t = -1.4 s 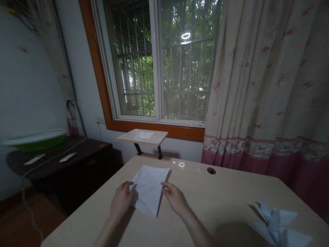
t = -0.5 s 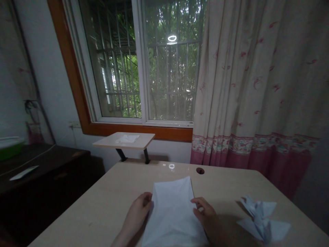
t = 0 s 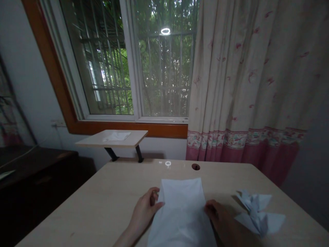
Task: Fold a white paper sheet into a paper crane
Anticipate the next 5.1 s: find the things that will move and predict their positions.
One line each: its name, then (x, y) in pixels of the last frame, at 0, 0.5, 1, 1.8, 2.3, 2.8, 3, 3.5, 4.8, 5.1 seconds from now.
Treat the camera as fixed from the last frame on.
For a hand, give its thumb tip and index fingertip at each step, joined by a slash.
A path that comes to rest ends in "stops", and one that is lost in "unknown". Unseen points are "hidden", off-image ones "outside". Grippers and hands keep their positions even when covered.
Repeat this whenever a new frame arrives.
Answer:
white paper sheet: (181, 214) (182, 214) (182, 218) (184, 226) (185, 232) (183, 234) (184, 233) (189, 236) stops
left hand: (162, 202)/(160, 192) (162, 206)/(158, 186) (162, 207)/(160, 187) (145, 192)/(159, 204) (154, 201)/(165, 219) (177, 237)/(177, 232) (176, 235)/(178, 231) (184, 239)/(187, 218) outside/(186, 214) outside/(181, 211)
right hand: (209, 208)/(207, 211) (208, 207)/(205, 195) (209, 208)/(205, 195) (227, 203)/(211, 192) (226, 207)/(206, 216) (199, 238)/(190, 222) (197, 240)/(187, 221) (196, 236)/(192, 227) outside/(190, 216) outside/(193, 216)

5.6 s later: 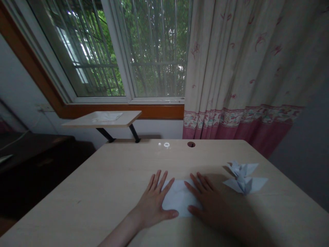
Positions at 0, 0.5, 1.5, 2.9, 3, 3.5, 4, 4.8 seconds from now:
white paper sheet: (180, 198) (181, 196) (179, 192) (177, 206) (177, 206) (177, 204) (179, 202) (183, 203)
left hand: (175, 215)/(174, 180) (175, 213)/(175, 179) (170, 209)/(175, 187) (159, 176)/(156, 164) (159, 176)/(156, 164) (166, 186)/(170, 175) (177, 227)/(174, 178) (184, 230)/(175, 179)
right hand: (191, 209)/(187, 184) (190, 206)/(189, 180) (190, 214)/(187, 183) (205, 194)/(198, 185) (202, 193)/(191, 183) (192, 200)/(186, 183) (191, 198)/(187, 183) (201, 183)/(198, 173)

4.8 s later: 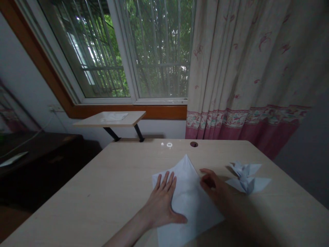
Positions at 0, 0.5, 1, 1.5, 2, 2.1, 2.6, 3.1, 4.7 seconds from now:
white paper sheet: (186, 200) (188, 200) (190, 197) (192, 201) (191, 208) (189, 208) (183, 209) (182, 209) (186, 202)
left hand: (186, 226)/(177, 178) (190, 226)/(178, 177) (175, 204)/(175, 182) (181, 215)/(180, 178) (184, 216)/(180, 178) (185, 215)/(179, 177) (162, 176)/(164, 165) (160, 176)/(165, 168) (184, 194)/(185, 180)
right hand: (203, 182)/(200, 172) (203, 179)/(203, 173) (206, 176)/(205, 173) (205, 179)/(203, 173) (202, 184)/(199, 181) (202, 185)/(197, 184) (196, 199)/(186, 187) (193, 203)/(183, 190) (201, 188)/(201, 190)

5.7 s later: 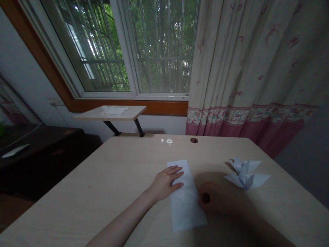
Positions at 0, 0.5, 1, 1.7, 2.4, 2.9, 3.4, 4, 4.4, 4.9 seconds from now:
white paper sheet: (185, 194) (185, 194) (185, 194) (179, 202) (179, 208) (179, 208) (180, 208) (180, 209) (180, 210) (179, 206)
left hand: (183, 186)/(185, 174) (183, 186)/(185, 174) (183, 186)/(185, 174) (180, 193)/(187, 185) (184, 191)/(186, 177) (184, 188)/(186, 175) (183, 191)/(188, 179) (183, 191)/(188, 178) (183, 190)/(188, 175) (173, 175)/(179, 167)

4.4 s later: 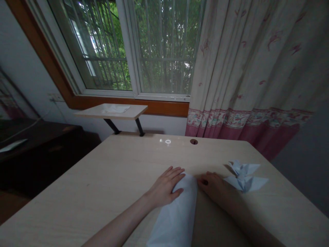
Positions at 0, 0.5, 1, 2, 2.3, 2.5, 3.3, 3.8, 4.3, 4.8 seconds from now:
white paper sheet: (178, 211) (178, 207) (177, 207) (178, 206) (178, 206) (178, 206) (179, 202) (172, 202) (185, 203) (185, 198)
left hand: (182, 191)/(187, 176) (173, 175)/(179, 168) (172, 172)/(176, 167) (173, 174)/(176, 165) (175, 175)/(177, 167) (175, 173)/(177, 163) (173, 172)/(171, 159) (168, 168)/(169, 163) (184, 191)/(191, 185) (186, 207)/(191, 188)
right hand: (201, 181)/(202, 187) (200, 180)/(199, 183) (194, 204)/(186, 192) (194, 208)/(185, 189) (194, 207)/(186, 188) (193, 204)/(186, 186) (194, 194)/(187, 180) (200, 193)/(189, 184) (207, 185)/(198, 170) (207, 184)/(196, 181)

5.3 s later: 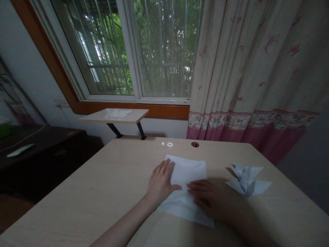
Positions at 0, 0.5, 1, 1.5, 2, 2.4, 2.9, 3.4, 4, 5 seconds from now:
white paper sheet: (184, 189) (183, 187) (184, 187) (188, 189) (194, 192) (195, 194) (195, 196) (194, 197) (194, 196) (192, 190)
left hand: (181, 188)/(174, 164) (171, 175)/(170, 162) (169, 176)/(175, 163) (175, 184)/(181, 170) (178, 197)/(190, 192) (180, 202)/(191, 200) (179, 199)/(190, 198) (181, 192)/(188, 187) (185, 195)/(187, 190) (177, 189)/(182, 177)
right hand: (196, 202)/(188, 193) (195, 204)/(186, 192) (194, 204)/(185, 187) (197, 190)/(191, 182) (211, 178)/(205, 167) (207, 181)/(198, 170) (201, 185)/(192, 176) (198, 187)/(192, 180) (197, 188)/(190, 179) (200, 181)/(199, 171)

